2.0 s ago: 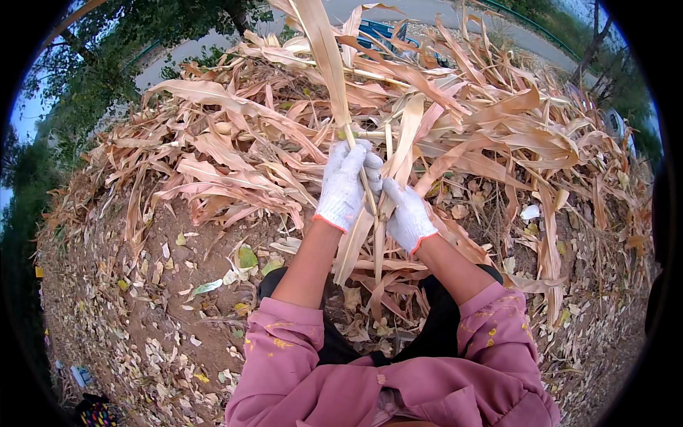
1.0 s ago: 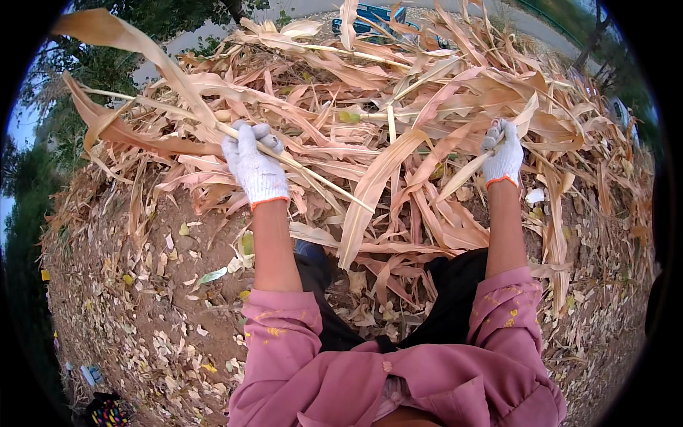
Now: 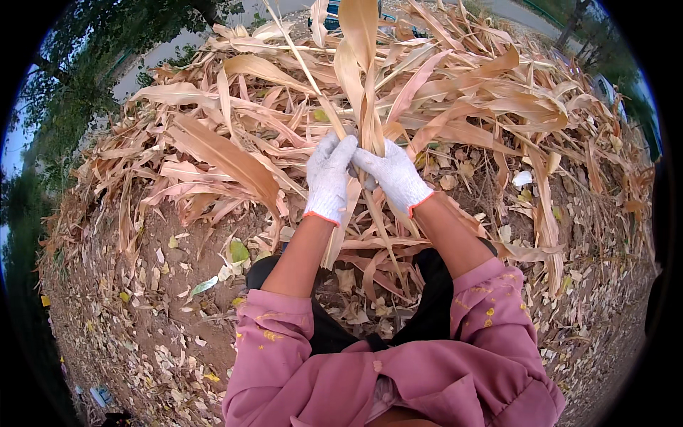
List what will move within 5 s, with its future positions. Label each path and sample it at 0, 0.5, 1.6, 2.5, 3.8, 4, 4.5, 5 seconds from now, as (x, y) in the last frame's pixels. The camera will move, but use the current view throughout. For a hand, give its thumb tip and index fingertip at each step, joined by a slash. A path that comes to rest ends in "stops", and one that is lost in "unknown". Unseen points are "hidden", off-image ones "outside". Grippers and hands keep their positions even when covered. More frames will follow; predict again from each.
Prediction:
thin corn stalk with tassel: (344, 139) (312, 130) (281, 147) (357, 143) (375, 156) (369, 146) (360, 144) (334, 148)
bunch of dried corn leaves: (369, 117) (403, 116) (409, 113) (408, 111) (409, 110) (405, 114) (415, 115) (423, 108)
left hand: (351, 140)/(352, 133) (315, 126)/(320, 130) (255, 127)/(268, 119) (360, 155)/(376, 152) (360, 155)/(373, 163) (359, 149)/(370, 151) (359, 147)/(368, 153) (341, 147)/(340, 133)
right hand: (357, 150)/(351, 145) (389, 123)/(382, 128) (388, 125)/(387, 127) (387, 116)/(377, 120) (391, 119)/(382, 122) (390, 121)/(383, 122) (401, 116)/(397, 119) (404, 112)/(400, 118)

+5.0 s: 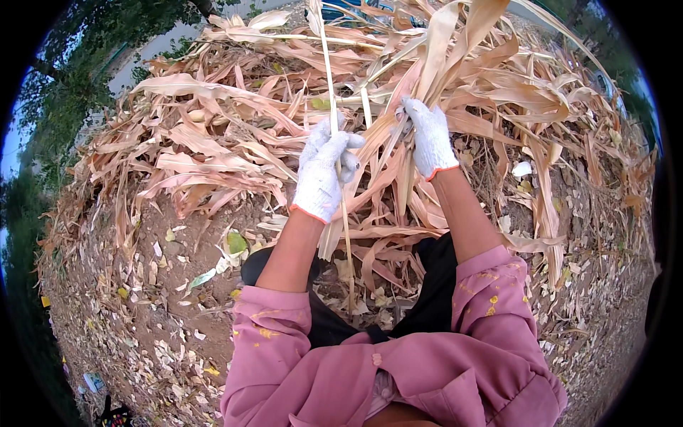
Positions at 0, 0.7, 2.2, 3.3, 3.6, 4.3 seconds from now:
thin corn stalk with tassel: (335, 133) (363, 140) (323, 134) (313, 112) (354, 120) (361, 131)
bunch of dried corn leaves: (427, 94) (389, 109) (416, 95) (366, 124) (414, 95) (387, 119)
left hand: (343, 133)/(341, 119) (359, 142)/(358, 123) (321, 123)/(319, 108) (318, 119)/(312, 105) (361, 144)/(359, 131) (350, 129)/(349, 122)
right hand: (407, 98)/(402, 104) (367, 124)/(364, 127) (390, 105)/(390, 108) (351, 161)/(351, 163) (383, 106)/(383, 111) (361, 139)/(361, 141)

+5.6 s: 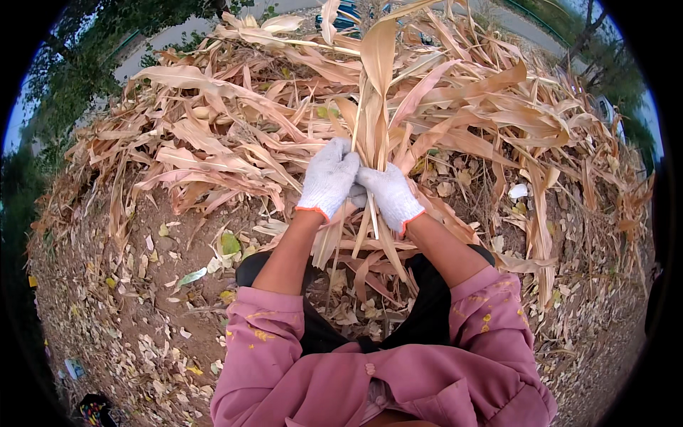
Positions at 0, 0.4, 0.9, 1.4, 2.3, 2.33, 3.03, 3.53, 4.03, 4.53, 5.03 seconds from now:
thin corn stalk with tassel: (352, 155) (365, 167) (372, 162) (370, 162) (374, 165) (376, 167) (379, 170) (372, 161) (364, 157) (379, 169) (375, 164)
bunch of dried corn leaves: (376, 144) (433, 124) (428, 126) (426, 127) (446, 119) (447, 119) (444, 118) (422, 124) (430, 122) stops
left hand: (354, 157)/(352, 157) (363, 178)/(360, 179) (376, 171)/(371, 180) (380, 166)/(378, 177) (375, 174)/(367, 183) (377, 176)/(366, 185) (383, 179)/(370, 187) (376, 165)/(375, 177) (369, 158)/(374, 165) (385, 174)/(389, 185) (383, 169)/(380, 179)
right hand: (354, 170)/(349, 170) (411, 124)/(402, 124) (399, 131)/(391, 138) (403, 133)/(396, 137) (419, 116)/(415, 121) (420, 115)/(415, 120) (416, 116)/(413, 119) (394, 132)/(391, 139) (400, 128)/(393, 129) (408, 118)/(395, 124) (405, 119)/(398, 122)

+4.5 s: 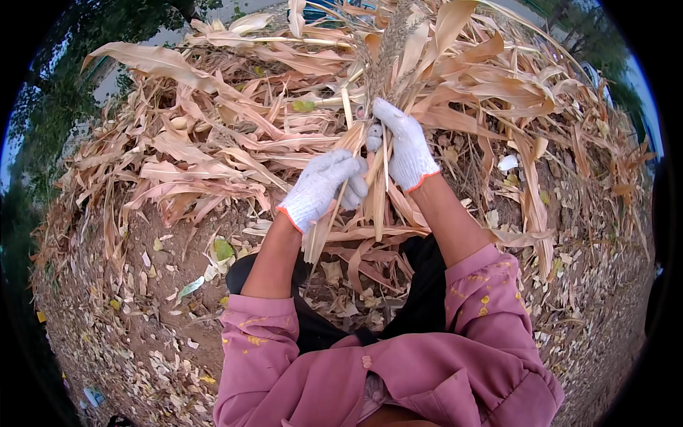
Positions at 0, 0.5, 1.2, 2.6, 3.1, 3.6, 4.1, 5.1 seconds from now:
thin corn stalk with tassel: (352, 158) (349, 153) (348, 151) (348, 152) (348, 151) (338, 142) stops
bunch of dried corn leaves: (407, 98) (404, 98) (392, 106) (395, 105) (394, 107) (388, 110) (383, 109) (375, 112)
left hand: (359, 163)/(365, 173) (356, 157)/(356, 168) (354, 154)/(359, 165) (356, 153)/(361, 164) (355, 152)/(359, 165) (343, 144)/(353, 158) (345, 146)/(357, 161) (341, 146)/(351, 161)
right hand: (377, 102)/(365, 109) (373, 103)/(368, 107) (363, 121)/(359, 127) (366, 113)/(358, 119) (364, 118)/(359, 129) (360, 122)/(364, 142) (359, 122)/(366, 146) (348, 134)/(351, 146)

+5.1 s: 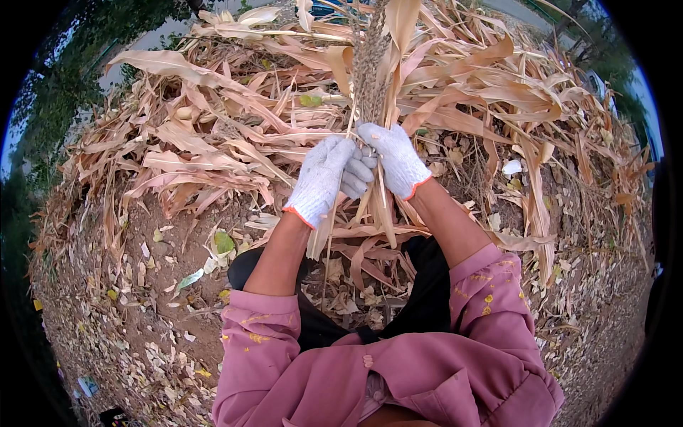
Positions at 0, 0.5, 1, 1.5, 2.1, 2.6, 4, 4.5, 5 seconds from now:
thin corn stalk with tassel: (348, 139) (340, 136) (333, 134) (357, 148) (352, 140) (348, 141) (345, 138) stops
bunch of dried corn leaves: (387, 109) (383, 110) (408, 97) (409, 90) (391, 100) (379, 106) (384, 100) (389, 102) (382, 100)
left hand: (352, 142)/(361, 157) (339, 138)/(349, 152) (337, 136)/(347, 146) (360, 154)/(365, 169) (357, 143)/(358, 153) (351, 141)/(353, 153) stops
right hand: (359, 129)/(362, 142) (354, 137)/(354, 145) (386, 110)/(378, 115) (383, 98)/(372, 99) (364, 119)/(361, 132) (357, 128)/(357, 146) (359, 120)/(360, 137) (362, 125)/(359, 136) (360, 117)/(349, 121)

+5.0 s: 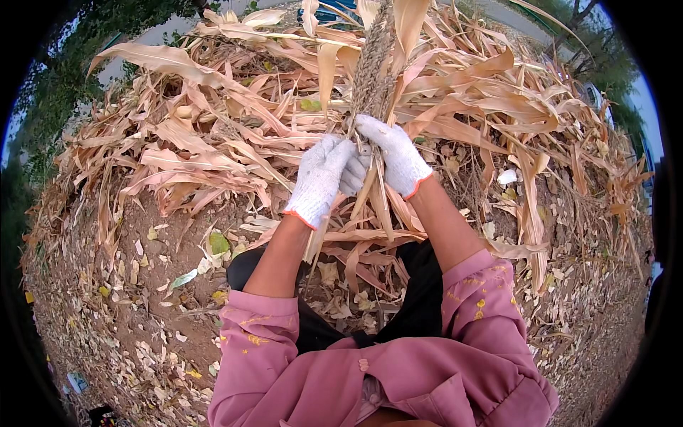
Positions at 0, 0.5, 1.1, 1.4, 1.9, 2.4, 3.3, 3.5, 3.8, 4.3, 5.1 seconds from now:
thin corn stalk with tassel: (347, 140) (348, 139) (335, 133) (323, 129) (351, 152) (352, 144) (356, 143) (358, 146) (351, 141) (356, 143) (349, 146)
bunch of dried corn leaves: (385, 107) (387, 107) (384, 115) (400, 109) (399, 107) (395, 107) (395, 108) (398, 108) (396, 102) (397, 104) (380, 114)
left hand: (350, 143)/(355, 157) (351, 143)/(355, 156) (335, 136)/(341, 146) (331, 132)/(334, 143) (355, 150)/(353, 153) (355, 145)/(357, 149) (356, 144)/(358, 156) (358, 150)/(361, 163) (349, 143)/(354, 153) (356, 150)/(358, 154) (353, 149)/(352, 154)
right hand: (363, 123)/(352, 126) (362, 124)/(356, 133) (352, 138)/(344, 143) (372, 123)/(365, 127) (372, 116)/(362, 116) (375, 115)/(364, 121) (369, 123)/(362, 128) (375, 120)/(368, 125) (381, 113)/(373, 112) (375, 117)/(363, 115) (361, 131)/(355, 138)

